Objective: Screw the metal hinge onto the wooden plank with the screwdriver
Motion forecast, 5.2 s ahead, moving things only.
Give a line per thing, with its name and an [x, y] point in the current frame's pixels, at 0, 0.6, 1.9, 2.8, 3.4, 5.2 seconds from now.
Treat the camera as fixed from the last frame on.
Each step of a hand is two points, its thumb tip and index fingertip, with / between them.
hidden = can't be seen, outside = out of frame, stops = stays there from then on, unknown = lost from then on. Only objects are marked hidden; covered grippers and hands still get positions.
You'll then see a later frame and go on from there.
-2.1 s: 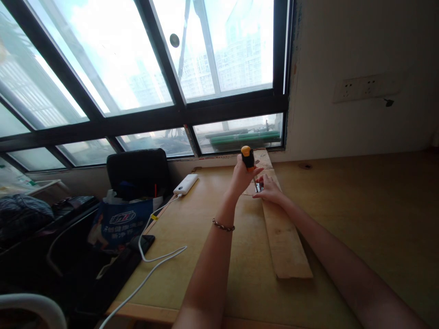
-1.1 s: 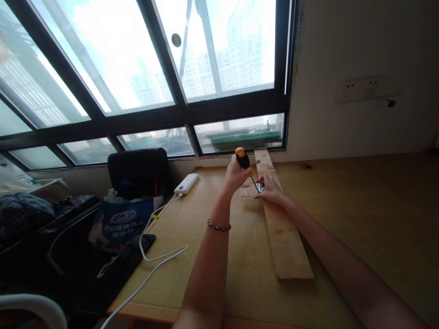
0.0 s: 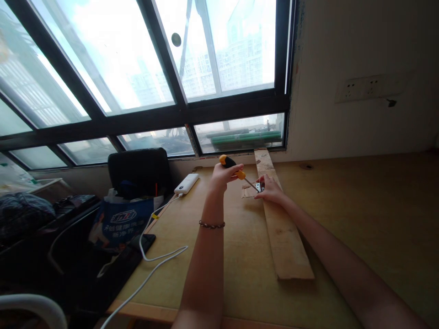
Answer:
yellow and black screwdriver: [235, 169] [235, 164] [244, 164] [249, 166] stops
left hand: [244, 165]/[239, 167] [247, 161]/[241, 159] [254, 160]/[247, 160] [259, 166]/[252, 163] [262, 169]/[254, 167] [256, 171]/[247, 161]
right hand: [255, 197]/[259, 182] [255, 198]/[259, 182] [264, 191]/[266, 179] stops

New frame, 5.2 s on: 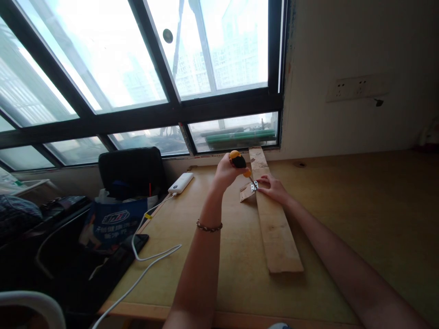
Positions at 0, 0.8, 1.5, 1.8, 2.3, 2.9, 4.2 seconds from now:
yellow and black screwdriver: [242, 166] [247, 165] [243, 169] [245, 185] [239, 166] [243, 165] [252, 166]
left hand: [248, 169]/[239, 159] [255, 170]/[244, 156] [253, 177]/[248, 161] [252, 196]/[258, 190] [247, 173]/[248, 164] [252, 171]/[248, 164] [260, 171]/[256, 165]

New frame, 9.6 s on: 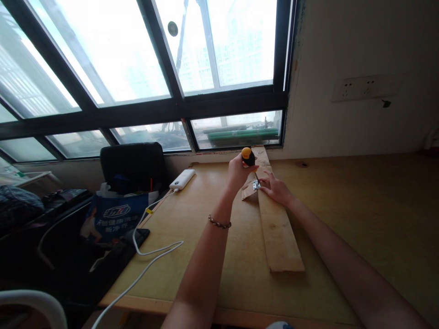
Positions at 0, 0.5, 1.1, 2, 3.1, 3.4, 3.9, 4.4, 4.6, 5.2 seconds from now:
yellow and black screwdriver: [250, 160] [250, 160] [248, 160] [251, 159] hidden hidden [239, 163] stops
right hand: [261, 187]/[262, 171] [261, 187]/[262, 171] [261, 188]/[262, 171] [263, 185]/[268, 168] stops

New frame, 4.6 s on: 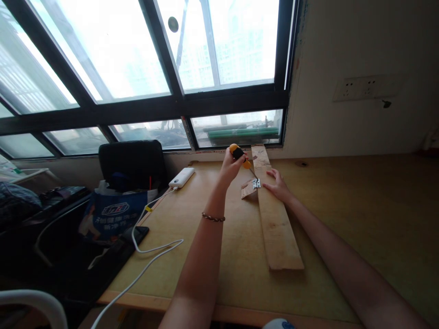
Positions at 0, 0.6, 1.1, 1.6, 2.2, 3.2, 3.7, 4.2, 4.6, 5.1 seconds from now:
yellow and black screwdriver: [242, 159] [243, 162] [246, 159] [246, 160] [248, 163] [256, 161] [275, 179] [283, 168] [288, 199] [306, 189]
left hand: [248, 155]/[239, 150] [248, 157]/[230, 148] [252, 163]/[235, 144] [254, 159]/[244, 149] [257, 159]/[241, 150] [262, 164]/[259, 151] [280, 188]/[290, 175] [285, 181]/[302, 176] [290, 216]/[304, 211] [263, 201]/[266, 193]

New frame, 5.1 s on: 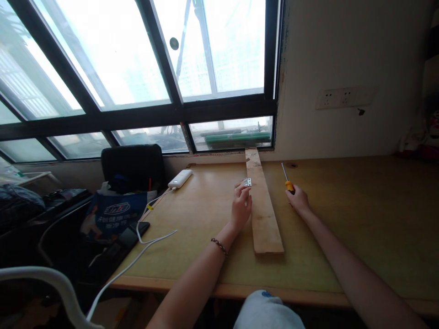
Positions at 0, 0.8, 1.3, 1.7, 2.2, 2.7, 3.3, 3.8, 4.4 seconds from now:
yellow and black screwdriver: [290, 186] [292, 192] [294, 196] stops
small wooden block with metal hinge: [242, 186] [241, 188] [241, 187] [239, 186] [238, 181] [253, 177] [254, 181] stops
left hand: [250, 197]/[253, 189] [249, 197]/[248, 199] [240, 192]/[242, 190] [237, 193]/[237, 189] [238, 192]/[236, 183] [248, 191]/[248, 185] [242, 188]/[244, 185] [254, 190]/[255, 182] [253, 192]/[255, 185]
right hand: [286, 190]/[287, 189] [291, 194]/[294, 190] [258, 189]/[255, 180] [251, 189]/[249, 181] [251, 189]/[248, 182] [253, 188]/[264, 168] [257, 183]/[257, 176] [260, 183]/[265, 174] [265, 178]/[266, 172]

